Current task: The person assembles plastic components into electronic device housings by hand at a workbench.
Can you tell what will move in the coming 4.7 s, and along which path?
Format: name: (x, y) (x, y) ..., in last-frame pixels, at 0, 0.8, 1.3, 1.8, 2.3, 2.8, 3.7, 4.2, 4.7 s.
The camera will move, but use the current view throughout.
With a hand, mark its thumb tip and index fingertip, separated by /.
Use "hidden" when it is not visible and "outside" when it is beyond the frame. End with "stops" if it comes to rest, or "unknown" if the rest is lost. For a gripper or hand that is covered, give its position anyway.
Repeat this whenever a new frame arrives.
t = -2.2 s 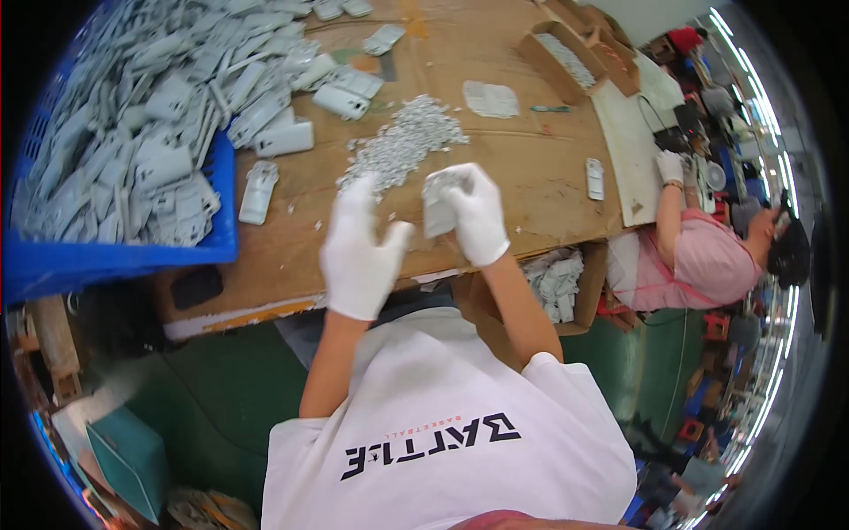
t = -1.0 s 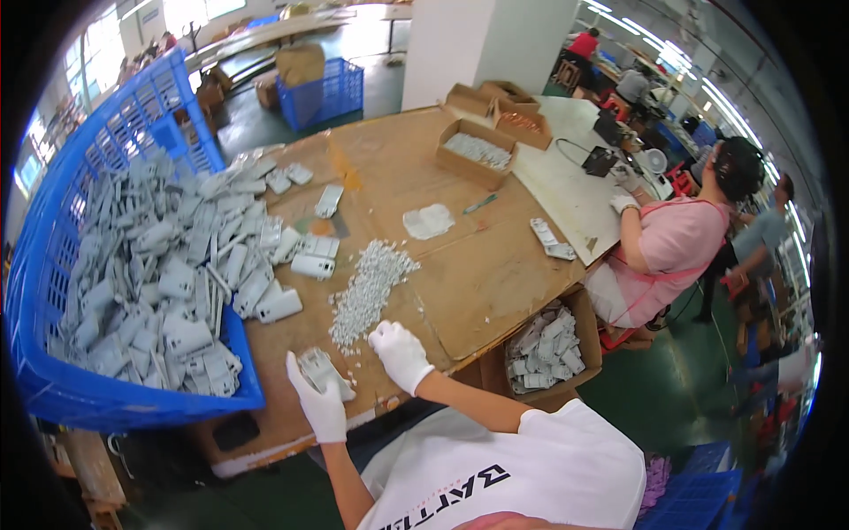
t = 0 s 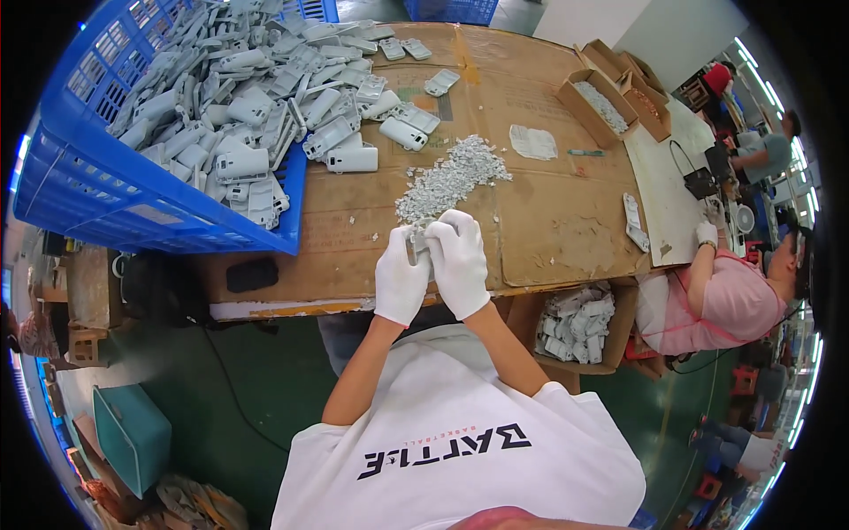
light grey plastic housing: (419, 245) (442, 267) (469, 247) (487, 243) (504, 234) (487, 233) (572, 213) (639, 206) (639, 212)
left hand: (425, 247)/(414, 231) (434, 270)/(434, 247) (458, 248)/(456, 229) (468, 253)/(467, 228) (488, 239)/(483, 218) (474, 236)/(470, 217) (436, 197)/(436, 168) (367, 167)/(362, 152) (360, 214)/(362, 212)
right hand: (430, 239)/(433, 232) (438, 257)/(431, 245) (469, 243)/(456, 226) (481, 243)/(468, 227) (497, 236)/(483, 215) (483, 235)/(475, 214) (561, 229)/(568, 226) (623, 204)/(628, 209) (483, 190)/(491, 185)

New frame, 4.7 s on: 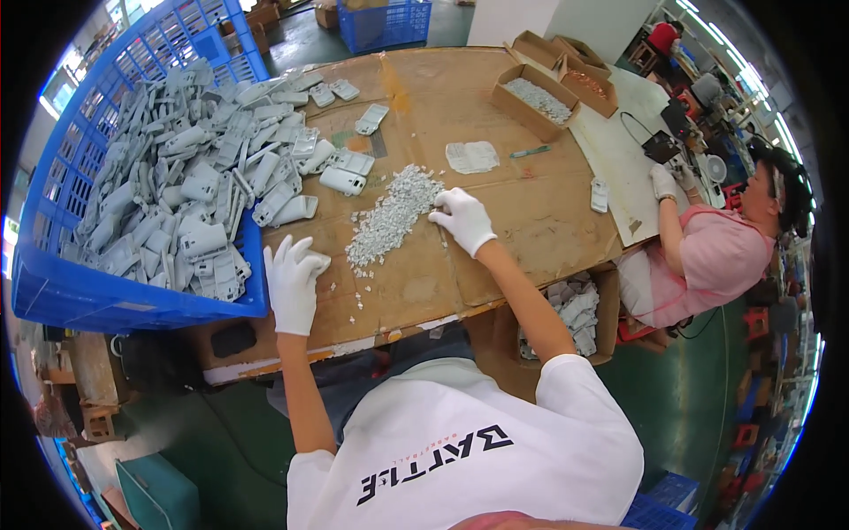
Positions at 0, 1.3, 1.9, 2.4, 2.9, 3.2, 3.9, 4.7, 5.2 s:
light grey plastic housing: hidden (316, 250) (340, 259) (361, 261) (377, 253) (397, 245) (579, 199) stops
light grey plastic housing: (275, 201) (275, 201) (275, 201) (275, 201) (275, 201) (275, 201) (283, 181) (294, 238) (350, 255)
left hand: (316, 266)/(317, 265) (322, 243)/(301, 220) (332, 263)/(319, 233) (348, 271)/(338, 237) (362, 263)/(352, 230) (386, 258)/(377, 227) (290, 196)/(287, 194) (313, 249)/(285, 239) (362, 260)/(339, 231)
right hand: (432, 215)/(439, 207) (333, 240)/(328, 236) (334, 251)/(331, 238) (352, 257)/(350, 249) (369, 252)/(358, 237) (390, 246)/(381, 234) (471, 205)/(463, 199) (452, 208)/(455, 207) (365, 247)/(363, 239)

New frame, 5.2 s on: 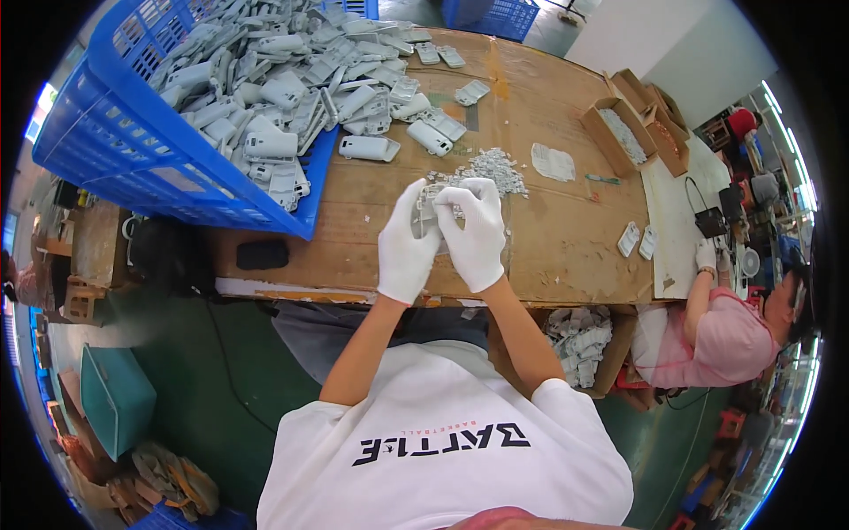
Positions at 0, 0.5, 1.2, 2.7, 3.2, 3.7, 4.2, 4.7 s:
light grey plastic housing: (427, 209) (442, 222) (452, 232) (618, 240) stops
light grey plastic housing: (363, 147) (363, 147) (363, 147) (365, 144) (361, 191) (422, 246) (419, 253) (444, 267)
left hand: (433, 219)/(421, 183) (442, 236)/(438, 202) (446, 240)/(445, 212) (367, 158)/(356, 148) (353, 203)/(344, 173) (428, 248)/(419, 233) (426, 255)/(419, 240) (443, 270)/(439, 253)
right hand: (443, 207)/(447, 199) (443, 215)/(444, 205) (454, 226)/(451, 215) (519, 197)/(523, 196) (525, 197)/(526, 197) (430, 246)/(428, 239) (430, 249)/(430, 244) (447, 255)/(444, 241)

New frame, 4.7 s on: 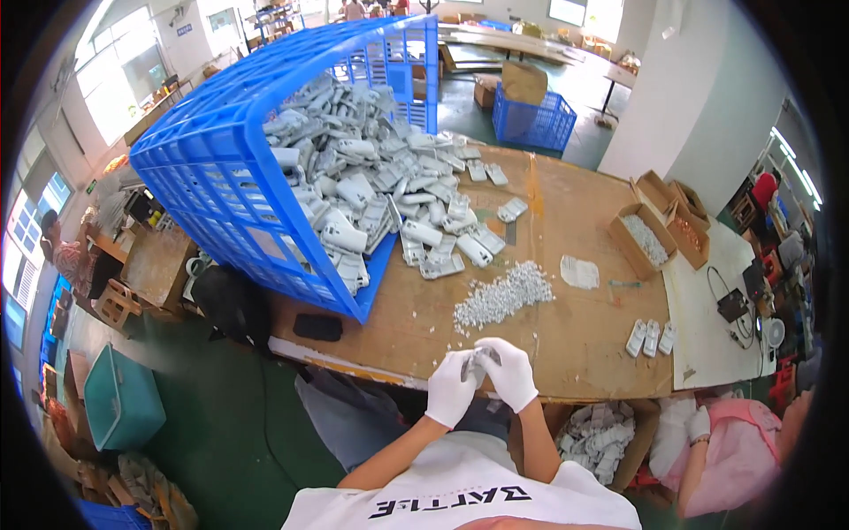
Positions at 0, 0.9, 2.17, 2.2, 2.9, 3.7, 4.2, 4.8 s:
light grey plastic housing: (476, 367) (480, 361) (640, 338) (640, 338) hidden hidden hidden hidden
light grey plastic housing: (442, 266) (442, 266) (447, 270) (444, 270) (419, 295) (431, 281) (438, 288) (437, 294)
left hand: (476, 371)/(474, 356) (472, 364)/(470, 354) (441, 285)/(440, 271) (440, 285)/(440, 273) (418, 293)/(407, 278) (431, 288)/(425, 272) (438, 292)/(435, 281) (435, 294)/(433, 282)
right hand: (480, 359)/(479, 346) (485, 362)/(479, 348) (653, 323)/(660, 319) (643, 317)/(650, 313) (506, 271)/(507, 273) (443, 286)/(445, 280) (442, 285)/(447, 277) (437, 287)/(444, 285)

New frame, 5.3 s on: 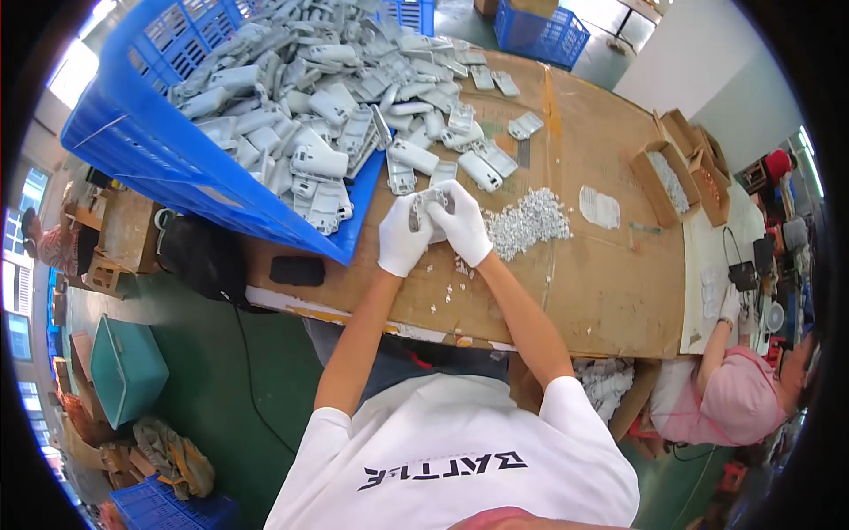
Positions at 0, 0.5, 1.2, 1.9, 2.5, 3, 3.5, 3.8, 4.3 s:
light grey plastic housing: (428, 211) (438, 222) (439, 226) (473, 257) (645, 281) (680, 306) stops
light grey plastic housing: (443, 174) (443, 174) (443, 174) (443, 174) (445, 196) (444, 201) (428, 259) (461, 294) (478, 287)
left hand: (426, 212)/(421, 197) (434, 225)/(429, 207) (436, 231)/(432, 211) (464, 258)/(464, 236) (449, 195)/(465, 189) (445, 188)/(446, 187) (425, 241)/(435, 231) (450, 298)/(447, 257) (479, 294)/(475, 265)
right hand: (431, 207)/(432, 198) (437, 212)/(438, 205) (440, 218)/(439, 211) (476, 249)/(478, 240) (649, 267)/(654, 258) (631, 258)/(633, 248) (544, 248)/(547, 247) (552, 252)/(550, 250) (485, 293)/(486, 285)

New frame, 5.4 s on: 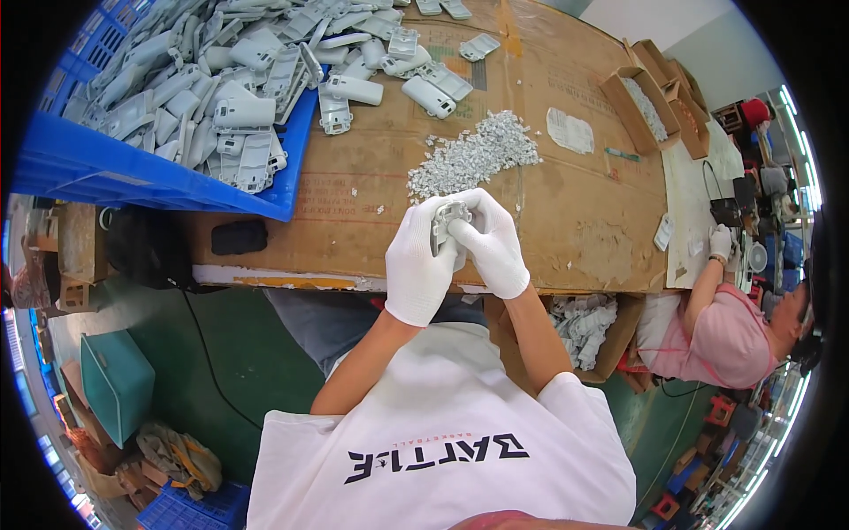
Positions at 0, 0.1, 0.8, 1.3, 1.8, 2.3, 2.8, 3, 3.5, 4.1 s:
light grey plastic housing: (450, 231) (450, 231) (582, 190) (651, 201) stops
light grey plastic housing: (428, 97) (428, 97) (428, 97) (439, 98) (404, 144) (457, 192) (471, 186) (476, 184) (488, 178) (483, 183)
left hand: (448, 239)/(443, 205) (448, 240)/(445, 207) (454, 154)/(463, 131) (428, 99)/(437, 95) (396, 146)/(396, 125) (460, 202)/(451, 169) (468, 196)/(466, 174) (476, 190)/(472, 169) stops
right hand: (453, 226)/(446, 210) (454, 226)/(448, 210) (590, 183)/(590, 174) (547, 180)/(554, 165) (484, 183)/(491, 180) (469, 188)/(473, 184) (472, 181)/(467, 179) (475, 174)/(473, 175) (481, 176)/(482, 178) (487, 186)/(485, 183)

